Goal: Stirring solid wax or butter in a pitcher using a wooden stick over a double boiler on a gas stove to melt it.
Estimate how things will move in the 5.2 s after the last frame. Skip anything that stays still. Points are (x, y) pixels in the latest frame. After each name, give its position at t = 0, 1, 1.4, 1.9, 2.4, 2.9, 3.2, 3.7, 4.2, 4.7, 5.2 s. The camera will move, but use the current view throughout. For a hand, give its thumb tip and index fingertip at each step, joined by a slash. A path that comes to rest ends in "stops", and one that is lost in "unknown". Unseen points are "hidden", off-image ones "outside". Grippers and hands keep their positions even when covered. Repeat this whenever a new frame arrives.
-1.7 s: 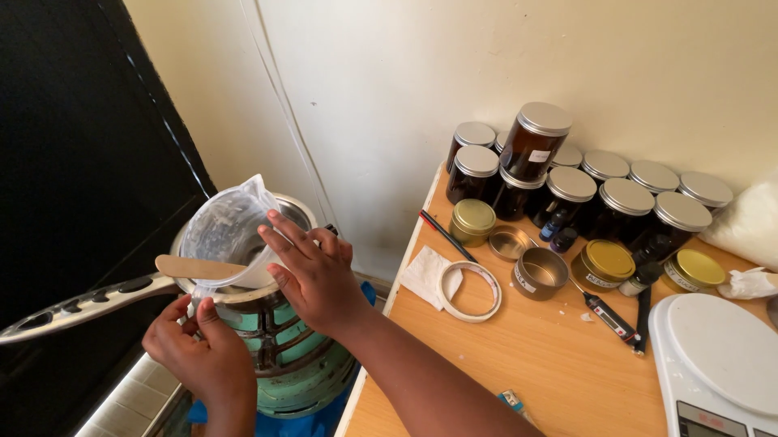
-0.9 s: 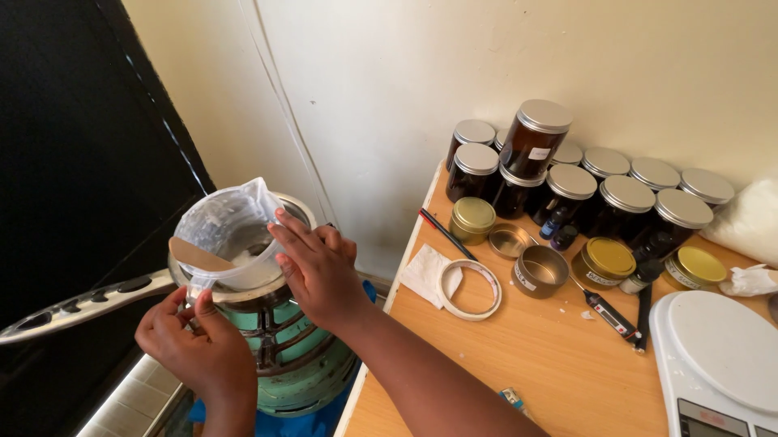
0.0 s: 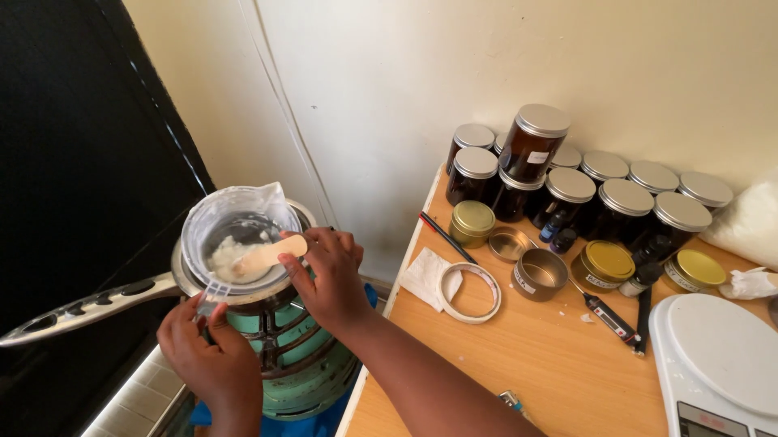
flat wooden stirring stick: (270, 255) (276, 272) (268, 260) (271, 261) (269, 271) (277, 271) (260, 258) (273, 254) (274, 275) (259, 280) (280, 250)
left hand: (214, 308)/(204, 297) (237, 304)/(201, 297) (209, 316)/(201, 299) (211, 318)/(202, 298) (208, 322)/(200, 299) (206, 316)/(201, 298) (212, 318)/(206, 298) (204, 316)/(202, 309) (200, 319)/(196, 297) (200, 318)/(195, 304) (204, 300)/(185, 294)
right hand: (285, 259)/(281, 236) (273, 274)/(267, 264) (283, 277)/(258, 267) (295, 282)/(261, 268) (278, 270)/(270, 266) (282, 269)/(274, 265) (299, 280)/(255, 271) (287, 275)/(268, 269) (282, 274)/(271, 266) (270, 285)/(258, 274) (293, 258)/(286, 229)

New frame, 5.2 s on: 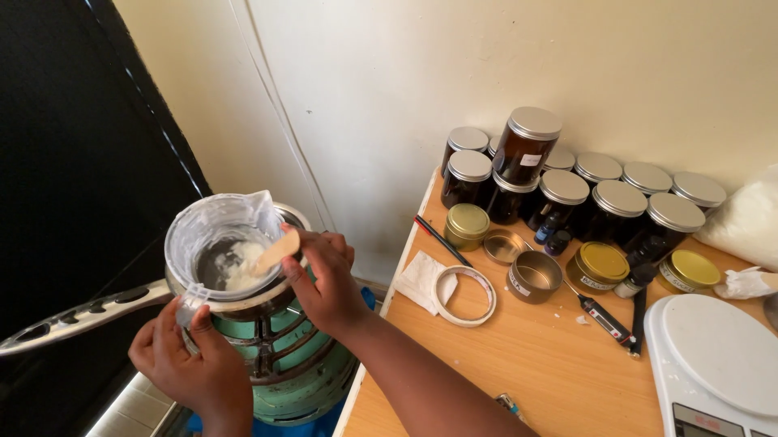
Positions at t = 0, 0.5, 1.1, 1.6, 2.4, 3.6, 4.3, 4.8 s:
flat wooden stirring stick: (275, 254) (256, 255) (251, 255) (253, 258) (247, 257) (224, 264) (235, 265) (252, 285)
right hand: (288, 261)/(280, 233) (270, 280)/(256, 241) (264, 281)/(257, 242) (262, 282)/(257, 243) (261, 283)/(257, 241) (263, 278)/(261, 238) (270, 277)/(264, 240) (247, 330)/(245, 273)

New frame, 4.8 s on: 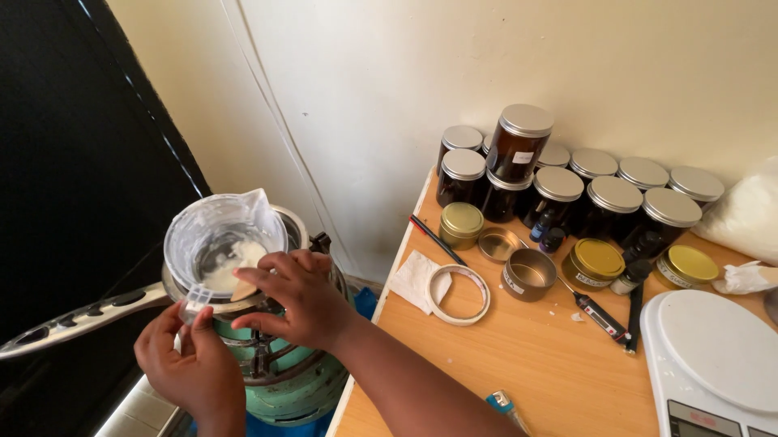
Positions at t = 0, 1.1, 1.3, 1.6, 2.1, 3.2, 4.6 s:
flat wooden stirring stick: (244, 288) (264, 265) (263, 248) (268, 266) (256, 258) (275, 213) (232, 164)
left hand: (200, 313)/(181, 303) (190, 328)/(181, 307) (197, 319)/(183, 306) (189, 326)/(179, 308) (190, 331)/(182, 308) (182, 317)/(167, 300) (195, 295)/(184, 282)
right hand: (239, 332)/(237, 276) (273, 262)/(262, 256) (277, 257)/(265, 245) (269, 267)/(260, 262) (270, 267)/(254, 260) (310, 182)/(287, 190) (215, 107)/(237, 132)

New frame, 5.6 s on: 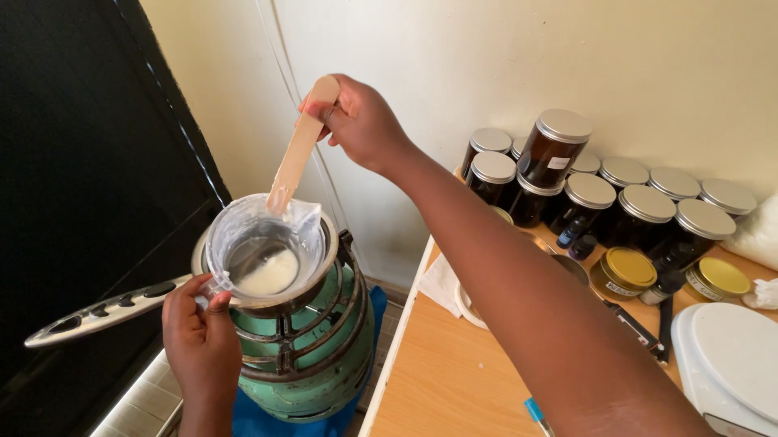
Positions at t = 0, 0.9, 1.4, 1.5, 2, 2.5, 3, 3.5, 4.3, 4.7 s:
flat wooden stirring stick: (301, 146) (294, 160) (250, 175) (253, 177) (294, 188) (262, 184) (262, 196) (283, 193) (275, 187) (279, 205)
right hand: (311, 105)/(307, 110) (294, 125)/(308, 146) (241, 149)/(238, 160) (244, 145)/(244, 149) (296, 156)/(322, 171) (253, 154)/(268, 162) (247, 162)/(267, 178) (279, 159)/(309, 171) (278, 158)/(259, 148) (272, 160)/(312, 168)

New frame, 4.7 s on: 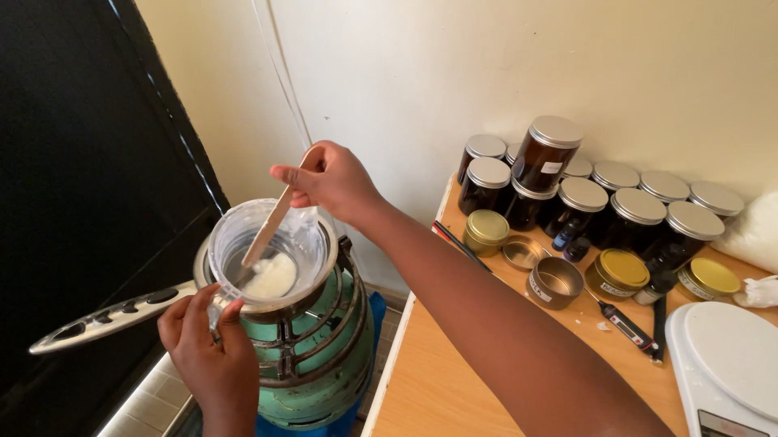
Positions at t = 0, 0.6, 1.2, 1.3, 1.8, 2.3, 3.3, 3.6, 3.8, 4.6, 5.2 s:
flat wooden stirring stick: (280, 211) (312, 170) (322, 174) (323, 182) (320, 179) (310, 189) (271, 255) (286, 265) (288, 255) (282, 261) (274, 259)
right hand: (273, 168)/(312, 175) (317, 126)/(338, 138) (332, 122)/(350, 143) (344, 139)/(351, 142) (331, 150)/(321, 153) (323, 157)/(315, 158) (265, 238)/(264, 233) (277, 244)/(286, 253) (295, 243)/(279, 240) (309, 272)/(292, 260) (303, 278)/(287, 264)

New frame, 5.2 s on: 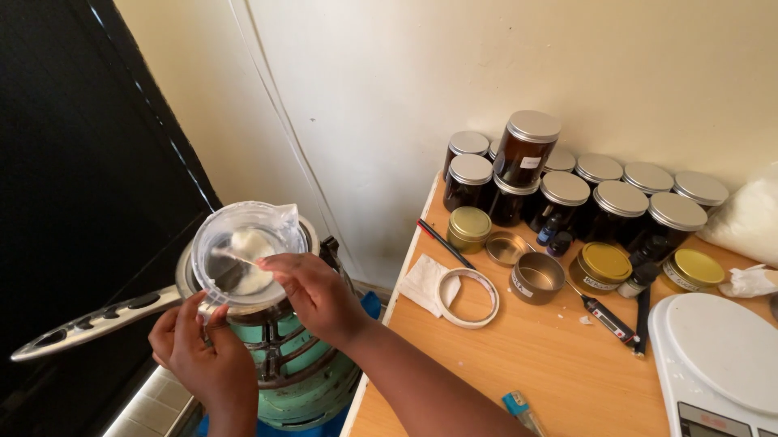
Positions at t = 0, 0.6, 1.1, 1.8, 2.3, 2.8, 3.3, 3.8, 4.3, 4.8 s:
clear plastic pitcher: (248, 252) (246, 253) (247, 253) (225, 254) (225, 258) (229, 256) stops
flat wooden stirring stick: (249, 260) (259, 253) (267, 256) (271, 258) (255, 262) (265, 258) stops
left hand: (215, 314)/(206, 294) (211, 318)/(206, 297) (217, 312)/(210, 297) (206, 298)/(187, 290) (197, 296)/(173, 306) (207, 287)/(180, 312) (211, 289)/(184, 315) stops
right hand: (279, 278)/(263, 264) (279, 278)/(266, 265) (281, 281)/(266, 267) (273, 286)/(269, 245) (267, 286)/(263, 248) (273, 280)/(270, 246) stops

